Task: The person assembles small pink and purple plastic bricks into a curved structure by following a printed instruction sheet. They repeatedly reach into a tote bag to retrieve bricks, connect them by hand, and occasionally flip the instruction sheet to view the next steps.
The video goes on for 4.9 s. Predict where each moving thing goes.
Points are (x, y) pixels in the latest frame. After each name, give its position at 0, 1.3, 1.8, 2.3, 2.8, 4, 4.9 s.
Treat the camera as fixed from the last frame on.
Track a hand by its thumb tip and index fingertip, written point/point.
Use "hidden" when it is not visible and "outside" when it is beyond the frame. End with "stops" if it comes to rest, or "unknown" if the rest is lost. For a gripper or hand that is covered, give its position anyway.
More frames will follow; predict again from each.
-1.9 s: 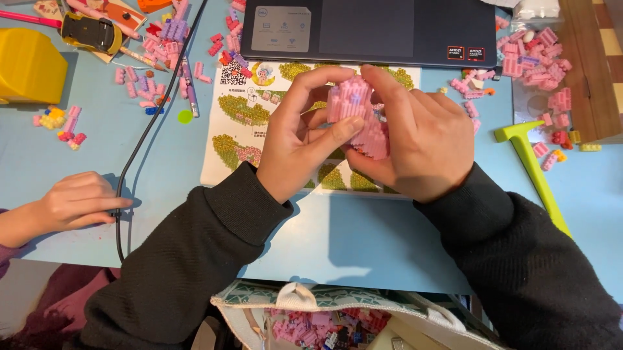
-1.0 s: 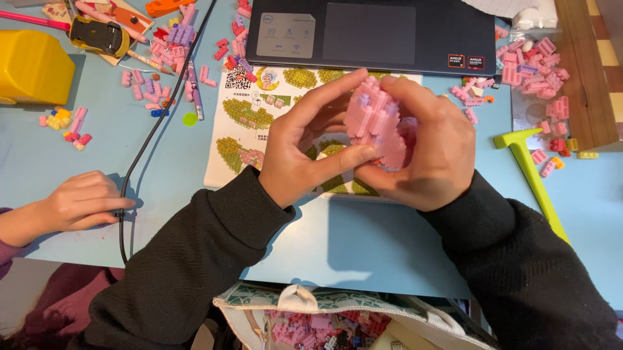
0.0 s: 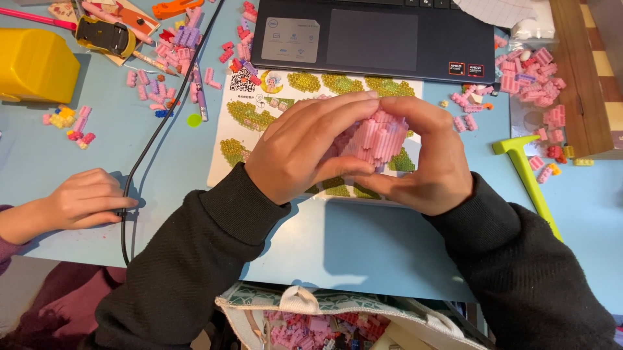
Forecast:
pink crescent brick structure: (370, 139) (366, 118) (368, 135) (369, 138) (372, 134) (350, 99) (346, 129)
left hand: (375, 166)/(370, 104) (350, 134)/(345, 74) (346, 136)/(357, 93) (348, 141)/(357, 100) (349, 145)/(357, 97) (289, 86)/(301, 40) (282, 91)/(274, 34)
right hand: (353, 175)/(383, 103) (350, 142)/(384, 81) (349, 146)/(379, 94) (361, 139)/(374, 104) (354, 141)/(380, 103) (406, 112)/(404, 88) outside/(576, 260)

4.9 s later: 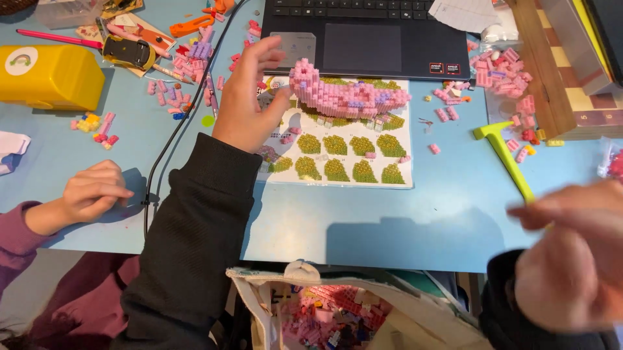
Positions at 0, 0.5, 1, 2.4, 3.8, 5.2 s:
pink crescent brick structure: (346, 98) (346, 98) (346, 98) (346, 98) (346, 98) (349, 119)
printed instruction sheet: (326, 134) (326, 134) (326, 134) (326, 134) (310, 154) (307, 180)
left hand: (285, 89)/(278, 41) (286, 175)/(266, 130) (274, 160)/(274, 128) (381, 145)/(394, 132) (269, 205)/(282, 181) (314, 263)/(317, 218)

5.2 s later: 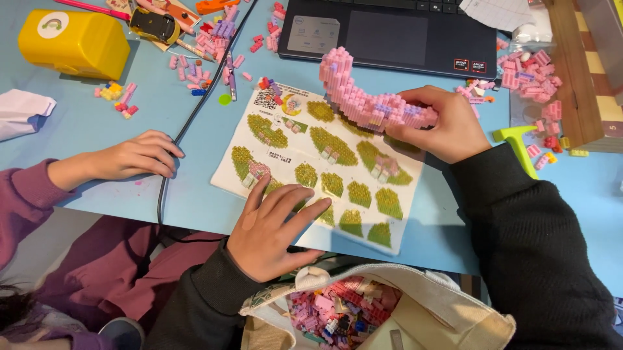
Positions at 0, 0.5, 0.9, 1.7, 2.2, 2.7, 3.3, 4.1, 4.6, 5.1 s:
pink crescent brick structure: (370, 105) (379, 90) stops
printed instruction sheet: (321, 165) (324, 169) (323, 174) (338, 177) (339, 178) (327, 174) (320, 176) (376, 172) (328, 169) (363, 186)
left hand: (320, 248)/(328, 202) (322, 249)/(326, 209) (320, 248)/(322, 211) (285, 94)/(287, 91) (291, 117)/(285, 100) (318, 248)/(324, 209) (312, 234)/(315, 231) (298, 274)/(308, 259) (317, 251)/(344, 272) (338, 304)/(334, 305)
right hand: (388, 128)/(398, 98) (395, 118)/(409, 82) (402, 110)/(424, 64) (359, 268)/(363, 244) (400, 260)/(393, 252) (411, 261)/(406, 250) (418, 258)/(428, 261) (358, 301)/(413, 262) (401, 260)/(395, 238) (410, 258)/(419, 230)

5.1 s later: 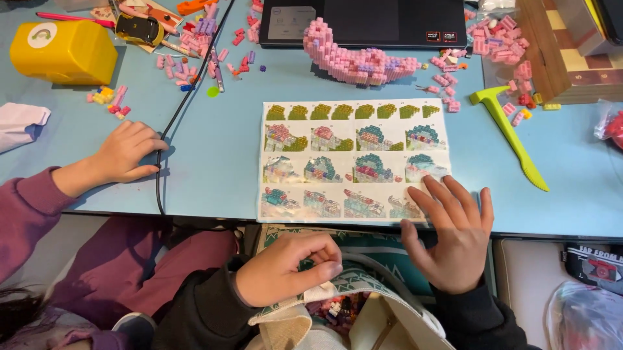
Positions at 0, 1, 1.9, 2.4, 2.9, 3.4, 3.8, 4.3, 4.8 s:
printed instruction sheet: (354, 162) (373, 149) (373, 155) stops
left hand: (339, 266)/(335, 270) (303, 121)/(285, 84) (307, 129)/(282, 95) (306, 128)/(285, 84) (298, 106)/(283, 82) (316, 72)/(299, 17) (334, 71)/(326, 24) (330, 73)/(319, 23) (327, 75)/(317, 22)
right hand: (404, 220)/(409, 193) (389, 161)/(378, 139) (361, 159)/(339, 117) (435, 75)/(442, 68) (491, 47)/(482, 45) (427, 50)/(422, 29) (407, 31)/(395, 16) (485, 40)/(474, 41) (451, 71)/(452, 73)

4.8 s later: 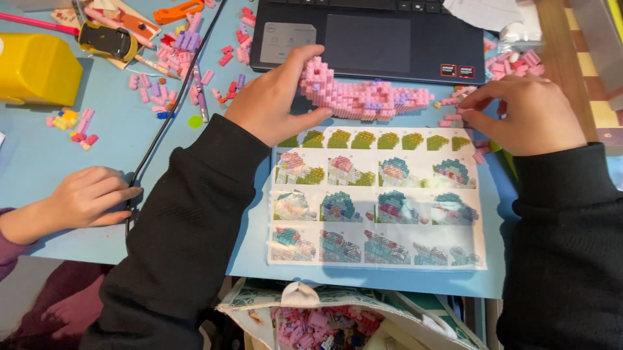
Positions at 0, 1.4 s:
left hand: (328, 111)/(319, 51) (282, 59)/(281, 66)
right hand: (466, 108)/(466, 109) (389, 158)/(379, 146)

